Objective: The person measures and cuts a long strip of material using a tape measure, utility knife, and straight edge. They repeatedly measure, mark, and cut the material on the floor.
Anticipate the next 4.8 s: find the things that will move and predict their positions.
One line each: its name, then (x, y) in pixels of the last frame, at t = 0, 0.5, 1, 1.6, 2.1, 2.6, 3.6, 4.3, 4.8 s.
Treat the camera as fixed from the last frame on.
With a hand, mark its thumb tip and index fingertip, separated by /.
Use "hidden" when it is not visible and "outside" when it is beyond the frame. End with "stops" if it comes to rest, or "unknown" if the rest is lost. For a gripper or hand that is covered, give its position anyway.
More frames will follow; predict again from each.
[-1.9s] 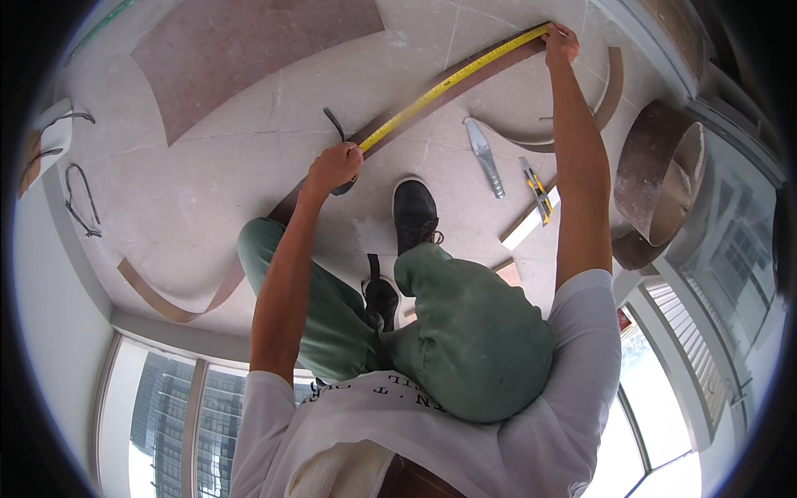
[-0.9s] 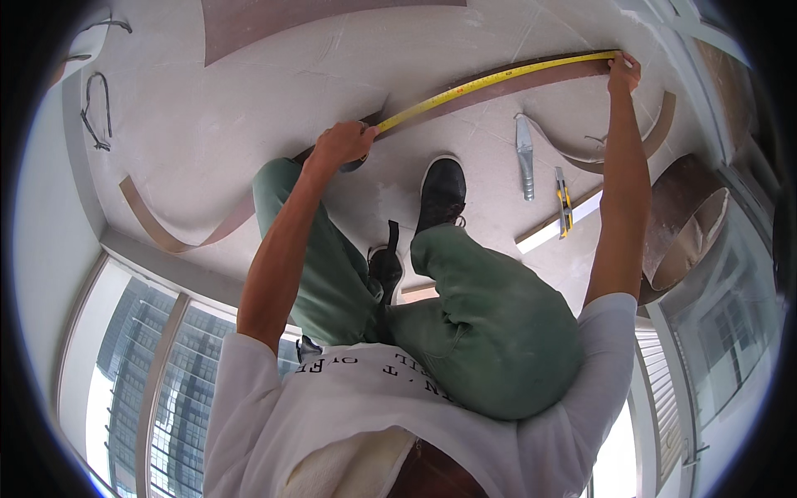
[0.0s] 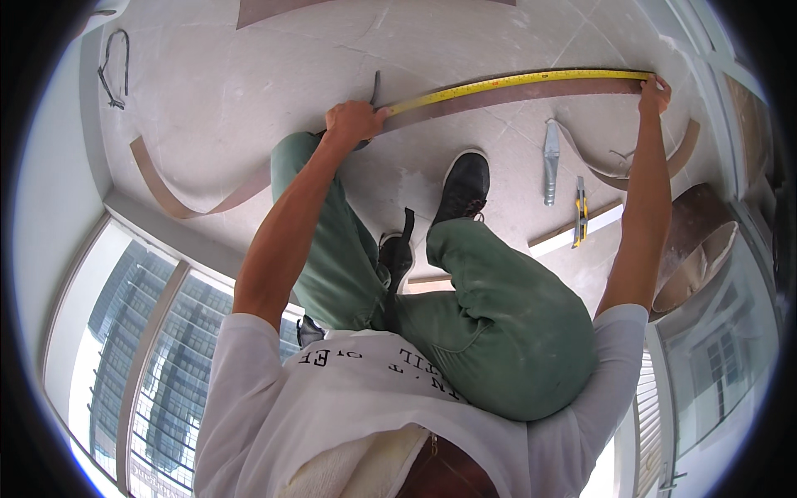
yellow tape measure: (357, 134) (366, 136) (370, 131) (379, 125) (365, 131) (371, 128) stops
yellow utility knife: (580, 213) (580, 213) (580, 213) (580, 213) (580, 213) (547, 197) (448, 144) stops
left hand: (390, 113)/(365, 125) (397, 112)/(374, 131) (395, 112)/(378, 126) (402, 109)/(385, 116) (402, 104)/(378, 121) (401, 108)/(378, 116) (405, 105)/(382, 111) (397, 110)/(382, 110) (398, 108)/(382, 108)
right hand: (647, 72)/(653, 76) (644, 70)/(652, 74) (646, 74)/(659, 84) (678, 474)/(689, 480) (586, 194)/(595, 186) (535, 209)/(551, 205) (446, 160)/(454, 138) (442, 160)/(451, 136) (439, 161)/(450, 137)

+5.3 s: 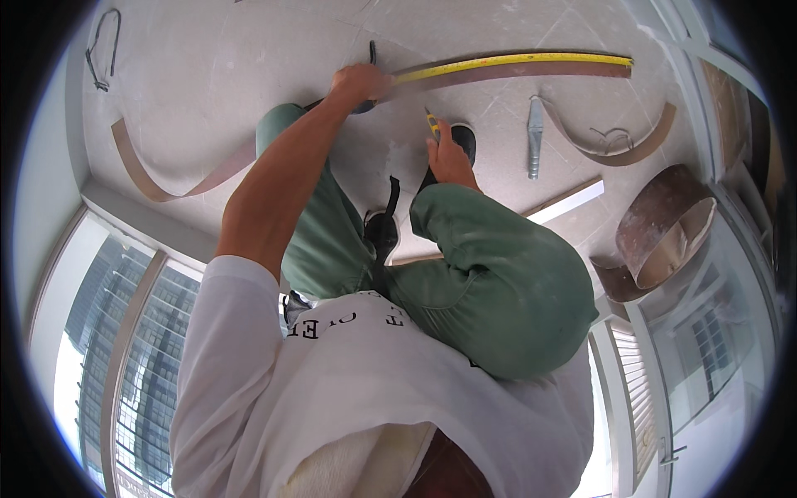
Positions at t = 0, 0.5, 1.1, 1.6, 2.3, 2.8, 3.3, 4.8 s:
yellow tape measure: (361, 102) (353, 99) (383, 87) (321, 42) (255, 70) stops
yellow utility knife: (433, 124) (512, 179) (510, 199) stops
white straight-edge board: (563, 202) (563, 202) (567, 215) (511, 123) (398, 74) stops
left hand: (391, 79)/(370, 83) (387, 80)/(364, 88) (431, 63)/(401, 83) (351, 27)/outside (392, 61)/(358, 35) (387, 59)/(356, 31) (387, 58)/(358, 31) (392, 59)/(378, 33)
right hand: (430, 141)/(442, 120) (494, 189)/(512, 182) (524, 228)/(542, 242) (480, 189)/(512, 172) (403, 133)/(429, 111) stops

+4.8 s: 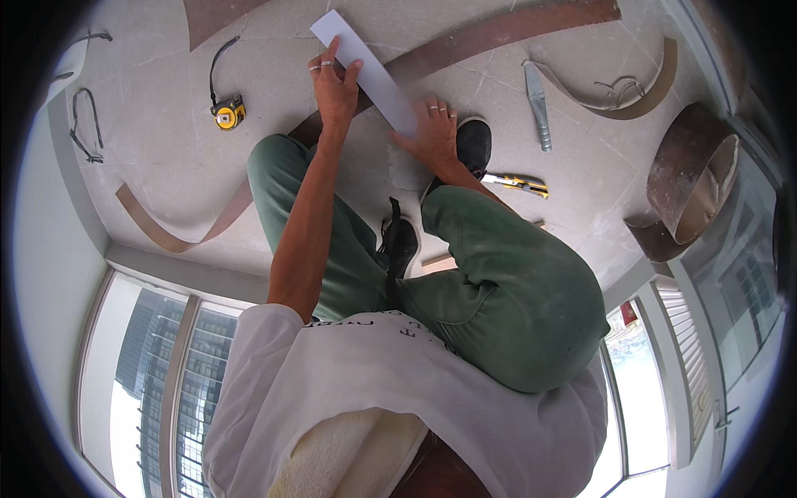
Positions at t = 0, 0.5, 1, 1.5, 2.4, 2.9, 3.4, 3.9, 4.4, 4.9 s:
silver scoring knife: (537, 106) (537, 106) (537, 106) (436, 95) (403, 83) (403, 89) (419, 111) (409, 90) (404, 86) (403, 86)
left hand: (361, 62)/(338, 41) (384, 88)/(363, 60) (397, 112)/(369, 57) stops
right hand: (395, 134)/(413, 104) (395, 134)/(413, 104) (523, 109)/(548, 98) (442, 113)/(453, 107) (408, 101)/(417, 94) (407, 103)/(417, 96) (421, 122)/(428, 106) (412, 103)/(422, 95) (406, 100)/(418, 93) (405, 101)/(416, 95)

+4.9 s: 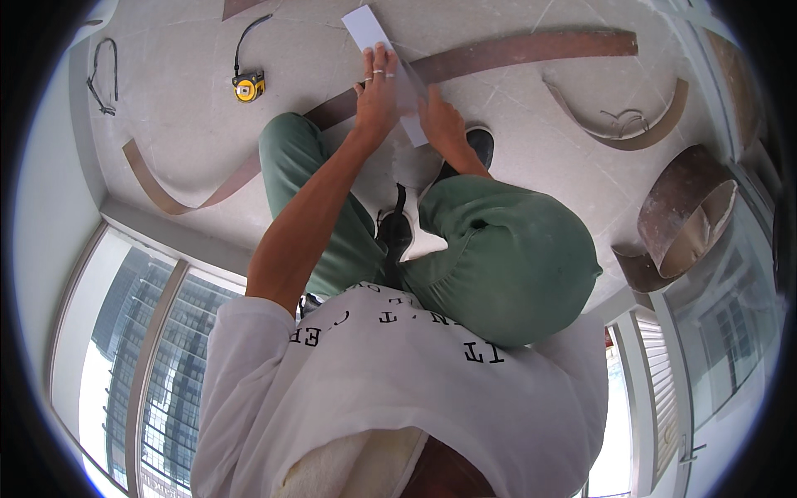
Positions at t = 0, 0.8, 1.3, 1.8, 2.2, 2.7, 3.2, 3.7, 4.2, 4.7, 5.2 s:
silver scoring knife: (418, 88) (429, 113) (423, 93) (419, 89) (421, 88) (420, 89) (431, 109) (461, 115) (492, 122) stops
long brown laminate strip: (450, 63) (450, 63) (450, 63) (450, 63) (450, 63) (450, 63) (450, 63) (450, 63) (451, 67) (454, 62) (462, 52)
left hand: (408, 110)/(393, 53) (407, 109)/(391, 52) (408, 110)/(390, 52) (408, 110)/(390, 54) (407, 109)/(390, 54) (409, 108)/(391, 53) (408, 107)/(392, 51) (407, 110)/(392, 53) (407, 111)/(391, 53) (406, 112)/(389, 52) (395, 96)/(384, 48)
right hand: (418, 102)/(429, 98) (428, 122)/(437, 112) (421, 108)/(431, 101) (417, 101)/(428, 97) (419, 100)/(429, 96) (418, 103)/(429, 97) (431, 121)/(440, 110) (466, 76)/(487, 72) (431, 79)/(440, 83) (443, 78)/(448, 80) (399, 122)/(414, 83)

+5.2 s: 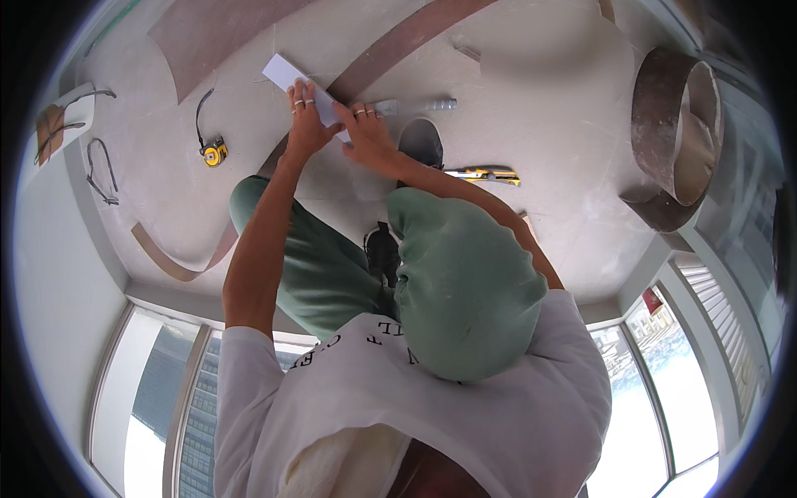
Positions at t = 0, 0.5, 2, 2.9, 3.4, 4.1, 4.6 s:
yellow utility knife: (484, 176) (484, 176) (480, 144) (338, 143) (336, 142) (466, 145) hidden
white straight-edge board: (311, 97) (374, 99) (557, 160) stops
long brown laminate strip: (377, 60) (377, 60) (316, 74) (338, 75) (340, 72) (400, 19) (407, 8)
curved brown laminate offcut: hidden hidden hidden hidden hidden (190, 313) (207, 299)
left hand: (335, 122)/(308, 85) (332, 103)/(309, 74) (277, 128)/(282, 129) (301, 119)/(302, 115) (304, 117)/(298, 116) (293, 141)/(287, 136) (315, 243)/(310, 240)
right hand: (345, 144)/(341, 103) (418, 148)/(429, 105) (483, 154)/(495, 143) (365, 141)/(364, 113) (364, 140)/(359, 114) (467, 145)/(472, 123) (374, 83)/(359, 57)

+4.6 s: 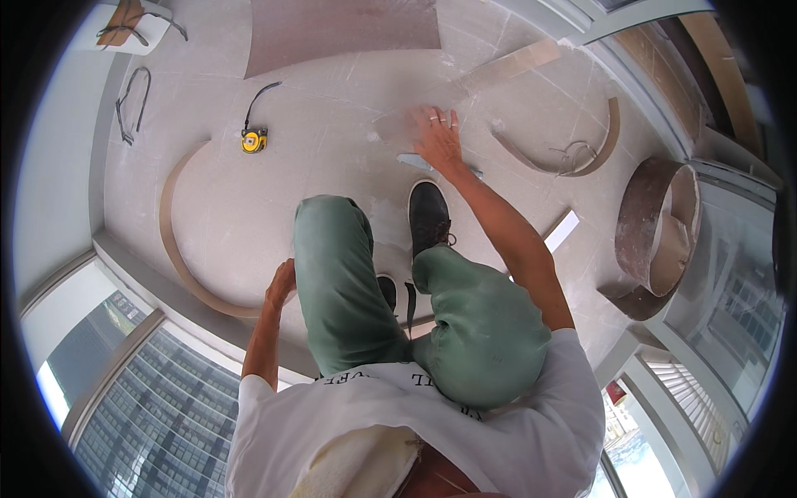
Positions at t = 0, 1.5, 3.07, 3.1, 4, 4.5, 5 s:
long brown laminate strip: (471, 83) (369, 151) (461, 147) (481, 148) hidden hidden hidden
curved brown laminate offcut: (182, 274) (69, 254) (69, 254) (69, 254) hidden hidden hidden
left hand: (307, 270)/(302, 266) (350, 183)/(351, 181) (394, 208)/(401, 181) (396, 216)/(402, 186) unknown
right hand: (419, 138)/(417, 110) (386, 107)/(393, 99) (577, 245)/(585, 229) (567, 300)/(574, 284) (731, 76)/(725, 71) unknown

